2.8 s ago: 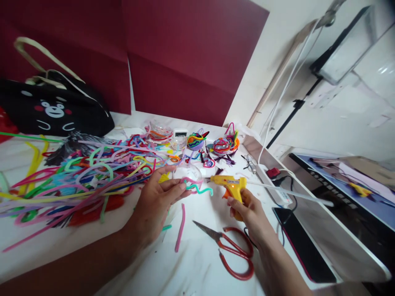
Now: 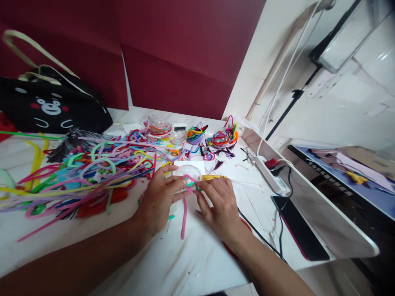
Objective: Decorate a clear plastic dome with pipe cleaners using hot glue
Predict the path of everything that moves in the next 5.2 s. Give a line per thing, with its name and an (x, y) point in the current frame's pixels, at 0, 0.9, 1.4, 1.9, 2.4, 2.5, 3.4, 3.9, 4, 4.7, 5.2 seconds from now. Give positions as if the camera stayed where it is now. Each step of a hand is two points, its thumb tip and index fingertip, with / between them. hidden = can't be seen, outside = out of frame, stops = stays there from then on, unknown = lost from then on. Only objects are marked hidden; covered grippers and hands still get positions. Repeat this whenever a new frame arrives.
clear plastic dome with pink and green pipe cleaners: (187, 178) (189, 179) (189, 182) (190, 182) (189, 182) (190, 182) (192, 180) (190, 175) (191, 175) (190, 172) (190, 170)
red-handled scissors: (227, 244) (227, 244) (227, 244) (227, 244) (227, 244) (227, 244) (227, 244) (227, 244) (227, 244) (227, 244) (229, 228)
left hand: (191, 180)/(178, 168) (191, 181)/(181, 168) (193, 187)/(185, 171) (194, 186)/(185, 172) (194, 186)/(185, 171) (194, 187)/(185, 171) (193, 181)/(180, 167) (188, 175)/(175, 164) (188, 174)/(175, 165) (186, 173)/(173, 160) (185, 172)/(173, 159)
right hand: (198, 192)/(195, 187) (194, 195)/(197, 183) (191, 197)/(196, 175) (192, 197)/(196, 177) (192, 197)/(196, 178) (192, 197)/(196, 178) (192, 197)/(201, 174) (204, 192)/(203, 182) (206, 192)/(205, 181) (233, 215)/(232, 204) (231, 237)/(226, 227)

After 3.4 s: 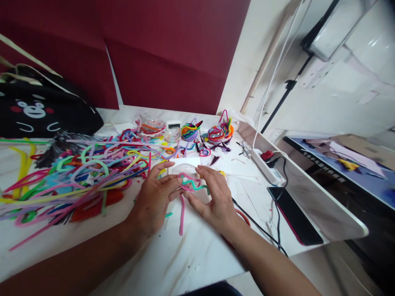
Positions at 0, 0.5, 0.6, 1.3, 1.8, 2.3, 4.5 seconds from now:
yellow hot glue gun: (222, 174) (222, 174) (222, 174) (222, 174) (222, 174) (218, 178) (237, 196)
clear plastic dome with pink and green pipe cleaners: (186, 177) (184, 172) (184, 172) (184, 169) (183, 167) (183, 166) (186, 165)
red-handled scissors: (239, 219) (239, 219) (239, 219) (239, 219) (222, 222) stops
left hand: (187, 178)/(174, 164) (181, 172)/(168, 162) (182, 171)/(169, 163) (180, 170)/(166, 158) (178, 169)/(165, 157) (180, 168)/(166, 156) (181, 171)/(165, 153)
right hand: (187, 194)/(195, 171) (199, 188)/(197, 178) (201, 187)/(199, 177) (230, 208)/(229, 198) (229, 230)/(223, 220) (224, 195)/(225, 187) (226, 215)/(223, 202)

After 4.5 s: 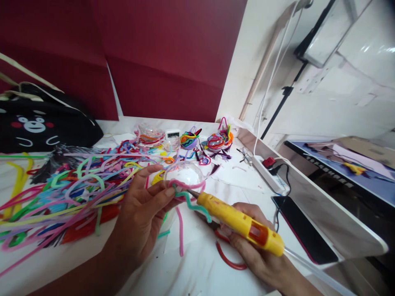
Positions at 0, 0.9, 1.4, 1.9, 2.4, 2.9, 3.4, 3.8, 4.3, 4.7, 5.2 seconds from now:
yellow hot glue gun: (238, 222) hidden hidden (238, 234) (237, 234) (237, 235) (238, 236) (239, 239) (238, 238) (238, 238) (241, 240)

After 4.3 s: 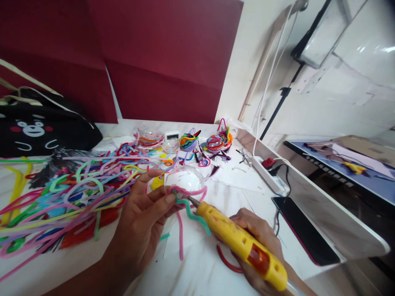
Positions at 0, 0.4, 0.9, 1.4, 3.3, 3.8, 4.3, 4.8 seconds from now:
yellow hot glue gun: (238, 241) (238, 241) (241, 243) (244, 242) (246, 241) (245, 238) (235, 198) (229, 197)
clear plastic dome with pink and green pipe cleaners: (185, 183) (185, 184) (186, 185) (185, 185) (185, 184) (183, 181) (178, 176) (178, 177)
left hand: (178, 195)/(162, 174) (179, 195)/(162, 173) (178, 196)/(162, 174) (177, 196)/(161, 174) (179, 194)/(163, 173) (175, 189)/(159, 170) (168, 182)/(154, 168) (169, 182)/(153, 169)
right hand: (232, 241)/(229, 233) (231, 242)/(229, 233) (234, 243)/(229, 231) (235, 246)/(233, 232) (236, 247)/(235, 229) (239, 250)/(237, 231) (227, 208)/(235, 212) (235, 197)/(237, 198)

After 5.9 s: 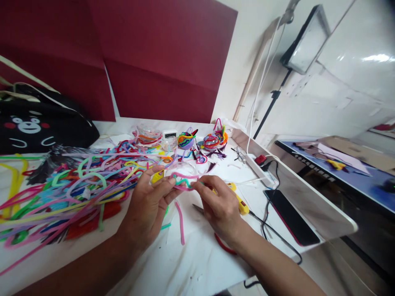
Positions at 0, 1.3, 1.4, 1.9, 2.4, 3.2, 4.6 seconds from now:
clear plastic dome with pink and green pipe cleaners: (183, 175) (182, 176) (182, 176) (183, 177) (178, 181) (185, 187) (181, 184)
left hand: (179, 179)/(164, 168) (179, 180)/(164, 169) (179, 180)/(164, 169) (179, 181)/(165, 169) (177, 181)/(163, 170) (181, 191)/(169, 177) (183, 191)/(163, 171)
right hand: (202, 191)/(190, 186) (198, 193)/(188, 186) (197, 193)/(188, 186) (198, 194)/(188, 187) (198, 194)/(187, 189) (203, 204)/(192, 198) (193, 206)/(186, 194)

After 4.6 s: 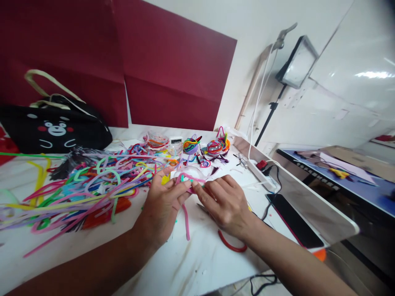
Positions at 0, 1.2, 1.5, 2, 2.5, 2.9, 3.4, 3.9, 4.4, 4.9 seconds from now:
clear plastic dome with pink and green pipe cleaners: (189, 177) (190, 180) (190, 180) (195, 180) (203, 172) (209, 169) (211, 169) (211, 171) stops
left hand: (192, 182)/(174, 167) (191, 182)/(174, 166) (190, 183)/(175, 166) (190, 182)/(177, 166) (194, 176)/(193, 165) (196, 175)/(201, 166) (205, 175)/(209, 172) (204, 175)/(207, 174) (204, 176)/(207, 175) (213, 183)/(212, 178)
right hand: (200, 196)/(194, 186) (201, 186)/(203, 189) (201, 186)/(205, 187) (198, 187)/(201, 168) (207, 181)/(213, 162) (212, 178)/(220, 159) (213, 175)/(221, 159) (212, 180)/(222, 160) (210, 180)/(221, 162) (209, 179)/(219, 164)

